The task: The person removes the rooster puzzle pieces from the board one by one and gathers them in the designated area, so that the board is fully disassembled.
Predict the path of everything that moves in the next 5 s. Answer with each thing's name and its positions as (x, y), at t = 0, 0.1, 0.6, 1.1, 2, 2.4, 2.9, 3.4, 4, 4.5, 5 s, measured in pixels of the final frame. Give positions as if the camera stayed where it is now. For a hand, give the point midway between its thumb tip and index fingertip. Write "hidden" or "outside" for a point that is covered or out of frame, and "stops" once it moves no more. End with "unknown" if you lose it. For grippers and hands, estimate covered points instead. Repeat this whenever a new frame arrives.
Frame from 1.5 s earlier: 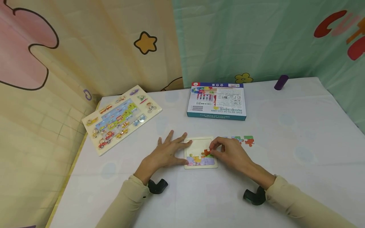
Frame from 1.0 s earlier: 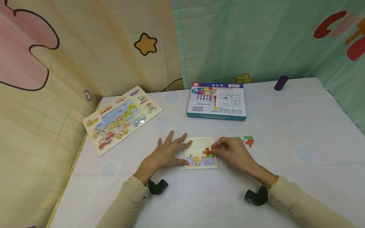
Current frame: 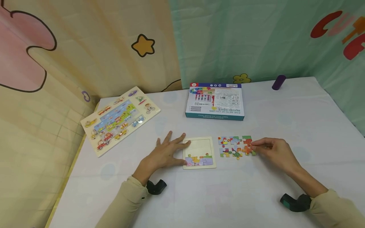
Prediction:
purple and pink puzzle piece: (189, 161) (189, 161) (189, 161) (189, 161) (189, 161) (189, 161) (189, 161) (189, 161) (209, 162) (224, 165) (225, 165)
right hand: (251, 147) (252, 147) (252, 150) (250, 148) (193, 160) (192, 161) (192, 161) (190, 160) (213, 161) (227, 164) (229, 163)

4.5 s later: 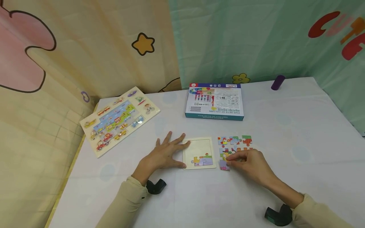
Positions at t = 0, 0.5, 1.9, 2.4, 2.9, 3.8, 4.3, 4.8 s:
yellow and purple puzzle piece: (197, 161) (197, 161) (197, 161) (197, 161) (204, 161) (238, 164) stops
right hand: (227, 164) (229, 163) (202, 161) (201, 162) (208, 161) (244, 162) (242, 162) (238, 159)

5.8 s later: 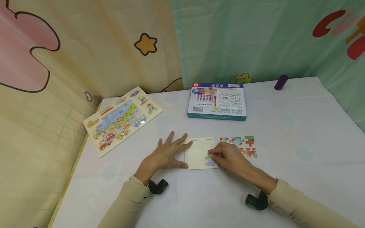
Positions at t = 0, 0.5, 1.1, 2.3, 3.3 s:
purple and green puzzle piece: (210, 161) (210, 161) (211, 161) (255, 165) (254, 165)
right hand: (209, 156) (209, 157) (213, 157) (256, 159) (263, 140)

